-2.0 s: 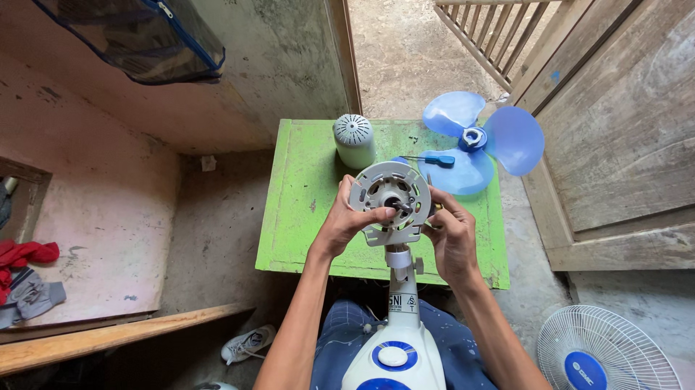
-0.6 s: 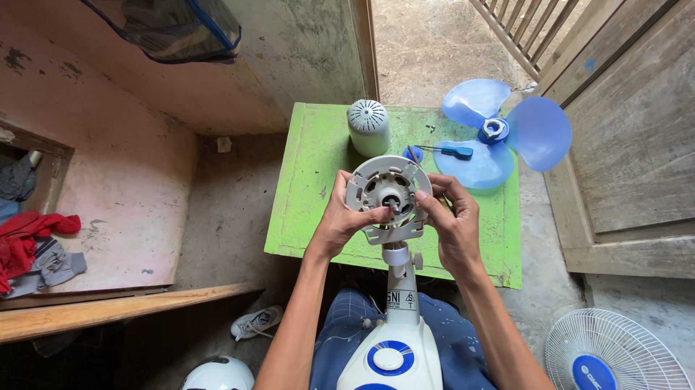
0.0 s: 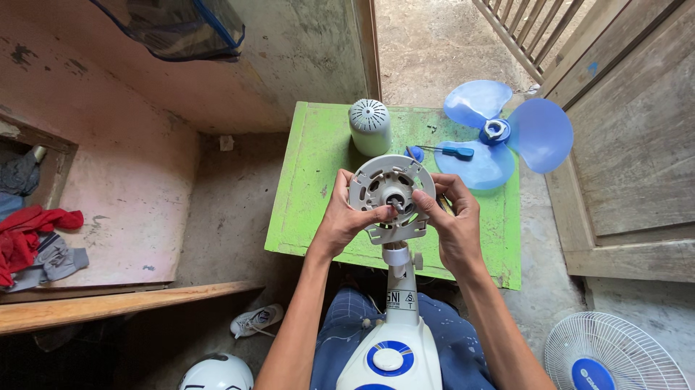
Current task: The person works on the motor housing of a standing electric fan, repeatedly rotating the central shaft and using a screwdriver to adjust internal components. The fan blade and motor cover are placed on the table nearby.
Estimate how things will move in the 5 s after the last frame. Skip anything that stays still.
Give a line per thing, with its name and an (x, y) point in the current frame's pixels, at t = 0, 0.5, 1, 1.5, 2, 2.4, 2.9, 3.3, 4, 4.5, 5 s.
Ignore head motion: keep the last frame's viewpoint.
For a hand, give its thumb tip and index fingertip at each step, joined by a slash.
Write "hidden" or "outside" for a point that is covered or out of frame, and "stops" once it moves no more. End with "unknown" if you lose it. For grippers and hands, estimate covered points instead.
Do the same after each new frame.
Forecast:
black and yellow screwdriver: (441, 198) (440, 198) (434, 197) (429, 197) (423, 196) (426, 195) (428, 196) (426, 210) (425, 199) stops
left hand: (392, 212)/(366, 184) (394, 211)/(364, 186) (392, 205)/(354, 188) (384, 214)/(354, 186) (385, 211)/(351, 186) (386, 210)/(350, 187) (388, 208)/(346, 188) (386, 213)/(345, 190) stops
right hand: (418, 195)/(422, 182) (418, 192)/(425, 185) (420, 189)/(426, 183) (407, 195)/(417, 192) (416, 189)/(418, 189) (408, 193)/(412, 191) (408, 191)/(413, 191) (421, 192)/(416, 196) (402, 197)/(402, 194) stops

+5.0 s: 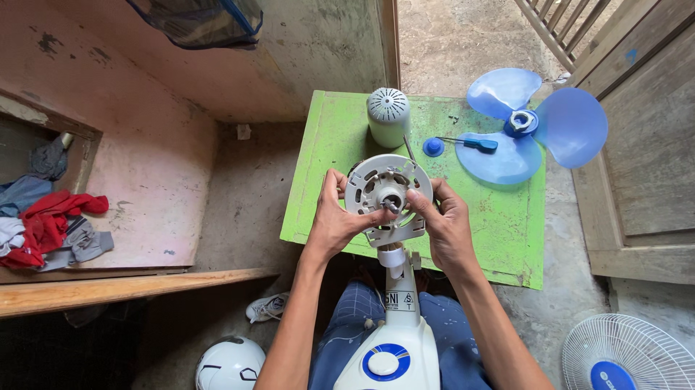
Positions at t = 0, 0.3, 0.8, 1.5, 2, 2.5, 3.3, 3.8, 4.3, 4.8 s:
white standing fan with exposed motor housing: (389, 200) (388, 201) (384, 200) (381, 201) (380, 201) (381, 200) (378, 202) stops
black and yellow screwdriver: (432, 197) (431, 199) (429, 200) (426, 201) (425, 202) (425, 201) (422, 201) (421, 202) (419, 200) (418, 196)
left hand: (391, 217)/(350, 192) (377, 216)/(350, 192) (365, 203)/(349, 192) (359, 202)/(349, 194) (362, 203)/(350, 195) (363, 200)/(349, 196) (360, 208)/(346, 195) stops
right hand: (413, 195)/(412, 193) (412, 196)/(410, 193) (408, 195)/(408, 197) (404, 199)/(404, 203) (401, 197)/(402, 196) (402, 198)/(407, 196) (397, 199)/(398, 177) (395, 199)/(397, 177) (393, 197)/(394, 178) (393, 197)/(393, 185)

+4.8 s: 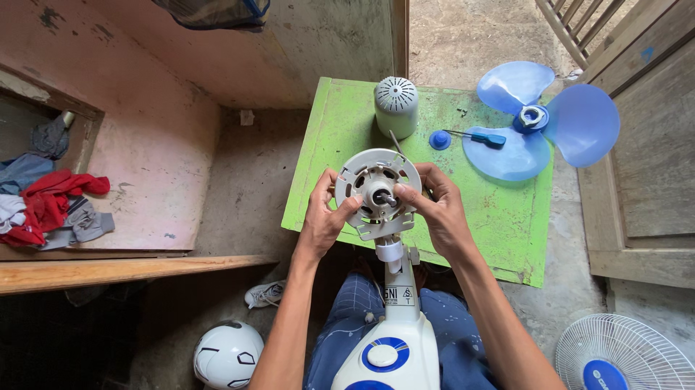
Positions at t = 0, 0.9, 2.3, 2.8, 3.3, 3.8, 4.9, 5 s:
left hand: (361, 199)/(350, 191) (358, 201)/(349, 193) (341, 189)/(347, 192) (337, 188)/(346, 192) (353, 197)/(349, 193) (359, 197)/(348, 195) (335, 173)/(350, 169) (344, 174)/(350, 170)
right hand: (399, 191)/(400, 178) (397, 193)/(403, 188) (399, 194)/(406, 188) (400, 193)/(406, 190) (396, 193)/(399, 187) (407, 185)/(397, 168) (412, 186)/(411, 184) (414, 186)/(413, 184)

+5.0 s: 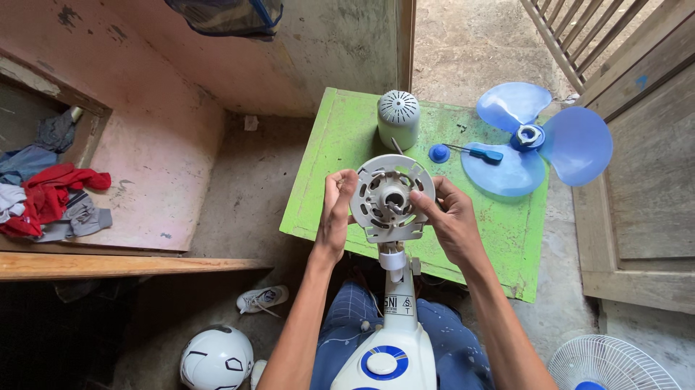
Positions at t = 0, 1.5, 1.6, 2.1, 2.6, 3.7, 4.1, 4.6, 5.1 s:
white standing fan with exposed motor housing: (392, 199) (387, 200) (386, 201) (394, 203) (397, 204) (405, 204) (405, 204) (405, 207) (418, 211)
black and yellow screwdriver: (437, 199) (425, 201) (425, 201) (434, 214) (436, 215) (452, 194) (456, 195) (447, 213) (457, 241)
left hand: (349, 181)/(352, 178) (375, 197)/(367, 175) (374, 196)/(366, 177) (380, 201)/(375, 181) (381, 194)/(379, 180) (416, 220)/(389, 184) (414, 224)/(386, 183) (413, 223)/(389, 184) (365, 178)/(398, 187)
right hand: (414, 196)/(414, 194) (407, 192)/(406, 181) (406, 193)/(405, 180) (423, 196)/(417, 177) (427, 199)/(421, 179) (433, 205)/(439, 192) (428, 205)/(439, 194) (425, 213)/(439, 186) (445, 216)/(445, 207)

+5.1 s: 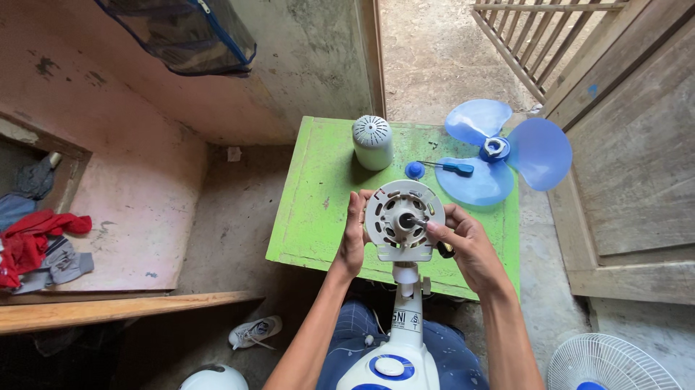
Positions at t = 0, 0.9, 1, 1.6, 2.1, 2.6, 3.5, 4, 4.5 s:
black and yellow screwdriver: (443, 247) (450, 241) (450, 237) (450, 244) (453, 228) (452, 210) (446, 212) (446, 206) (456, 211)
left hand: (352, 195)/(384, 201) (403, 213)/(390, 198) (404, 215)/(390, 196) (408, 219)/(392, 198) (412, 218)/(392, 198) (411, 215)/(387, 196) (405, 212)/(386, 197) (382, 198)/(382, 202) (384, 205)/(381, 200)

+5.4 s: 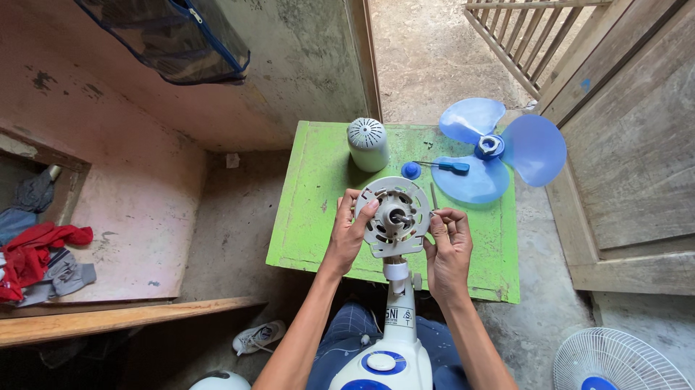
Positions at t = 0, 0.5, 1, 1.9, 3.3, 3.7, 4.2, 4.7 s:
black and yellow screwdriver: (437, 211) (458, 211) (445, 211) (458, 205) (434, 221) (468, 227) (479, 231) (442, 215)
right hand: (436, 221)/(438, 217) (426, 226)/(427, 222) (417, 219)/(418, 216) (423, 217)/(426, 214) (407, 227)/(411, 222) (481, 241)/(474, 236) (457, 247)/(458, 245) (389, 238)/(398, 231)

